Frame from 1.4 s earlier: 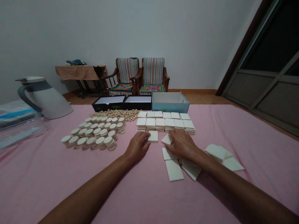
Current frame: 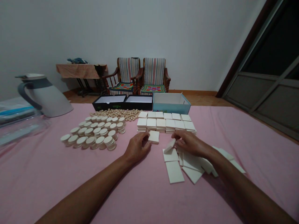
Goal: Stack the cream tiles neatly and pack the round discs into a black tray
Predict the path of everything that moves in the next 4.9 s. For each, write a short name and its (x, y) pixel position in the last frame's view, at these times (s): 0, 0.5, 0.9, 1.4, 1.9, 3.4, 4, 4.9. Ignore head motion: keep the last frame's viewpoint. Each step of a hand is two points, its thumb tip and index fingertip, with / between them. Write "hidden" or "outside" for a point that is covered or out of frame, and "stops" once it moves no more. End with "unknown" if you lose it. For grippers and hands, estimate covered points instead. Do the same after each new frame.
cream square tile: (170, 146) (162, 143) (163, 144) (157, 135) (153, 134) (153, 134) hidden hidden
cream square tile: (171, 156) (171, 156) (171, 156) (171, 156) (171, 156) (168, 148) (153, 133) (153, 133)
cream square tile: (175, 172) (175, 172) (175, 172) (175, 172) (175, 172) (175, 172) (175, 172) (160, 140)
left hand: (149, 143)/(151, 136) (147, 142)/(151, 137) (147, 142)/(151, 137) (143, 142)/(149, 132) (145, 141)/(150, 134) stops
right hand: (177, 142)/(172, 141) (159, 148)/(165, 142) (161, 148)/(165, 142) (157, 141)/(158, 133) (168, 145)/(164, 140) (172, 156)/(164, 143) (164, 141)/(162, 137) (166, 151)/(161, 142)

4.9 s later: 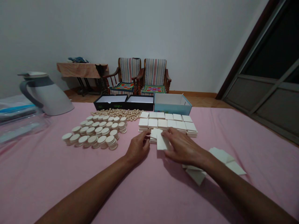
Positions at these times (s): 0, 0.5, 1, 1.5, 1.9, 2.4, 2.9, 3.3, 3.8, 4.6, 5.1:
cream square tile: (162, 141) (157, 133) stops
cream square tile: hidden hidden hidden (196, 161) (179, 140) (177, 140) (174, 139) stops
right hand: (168, 152)/(164, 142) (166, 136)/(163, 133) (167, 142)/(162, 135) (202, 170)/(188, 158) (173, 145)/(175, 138) (165, 136)/(160, 132) (168, 142)/(162, 135) (166, 148)/(160, 137) (164, 147)/(159, 133) (180, 141)/(175, 137) (182, 150)/(179, 140)

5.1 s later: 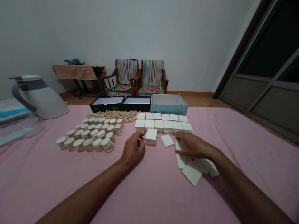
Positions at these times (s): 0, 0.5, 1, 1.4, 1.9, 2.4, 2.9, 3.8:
cream square tile: (179, 145) (166, 140) (165, 141) (161, 141) stops
left hand: (142, 142)/(145, 136) (146, 142)/(149, 135) (137, 143)/(142, 137) (139, 142)/(144, 135) (136, 133)/(135, 125) (139, 131)/(141, 123) (135, 134)/(135, 124) (140, 133)/(138, 120)
right hand: (178, 151)/(175, 141) (171, 148)/(162, 138) (168, 149)/(164, 137) (164, 148)/(158, 135) stops

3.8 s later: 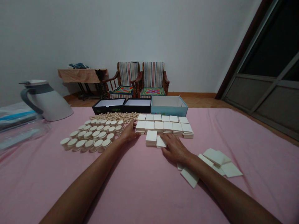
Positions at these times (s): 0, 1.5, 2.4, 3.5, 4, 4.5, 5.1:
right hand: (165, 148)/(159, 137) (164, 148)/(159, 137) (145, 132)/(144, 119) (143, 131)/(142, 122) (144, 133)/(142, 122) (142, 131)/(142, 123) (138, 133)/(140, 122)

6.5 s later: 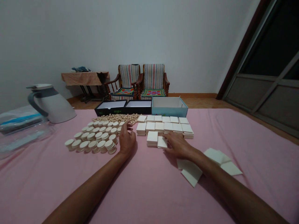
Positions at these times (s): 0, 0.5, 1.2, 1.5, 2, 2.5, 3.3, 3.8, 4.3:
cream square tile: (183, 164) (183, 164) (182, 163) (177, 155) (174, 156) (162, 139) (162, 140) (162, 140) hidden
cream square tile: (192, 174) (192, 174) (192, 174) (192, 174) (192, 174) (192, 174) (187, 171) (175, 153) (165, 139)
left hand: (132, 133)/(131, 122) (144, 146)/(146, 134) (145, 147)/(147, 135) stops
right hand: (166, 148)/(163, 140) (165, 148)/(161, 138) (185, 171)/(178, 158) (179, 160)/(176, 151) (185, 163)/(171, 153) (164, 145)/(162, 135) (193, 177)/(183, 165) (181, 160)/(172, 149) (166, 146)/(165, 135)

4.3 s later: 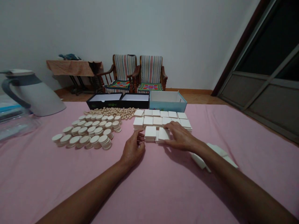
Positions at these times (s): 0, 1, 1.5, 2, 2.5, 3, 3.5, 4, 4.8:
cream square tile: (199, 161) (193, 154) (161, 135) (162, 134) (162, 134) hidden hidden hidden hidden
cream square tile: (215, 149) (215, 149) (215, 149) (210, 147) (206, 145) (163, 131) stops
cream square tile: hidden hidden hidden hidden (202, 152) (202, 152) (208, 150) (189, 155) (180, 147)
right hand: (165, 142)/(164, 131) (198, 159)/(190, 150) (160, 128)/(167, 130) (194, 140)/(195, 138) (203, 150)/(200, 139) (165, 138)/(160, 125) (202, 142)/(203, 138) (195, 145)/(189, 140) (185, 155)/(178, 144)

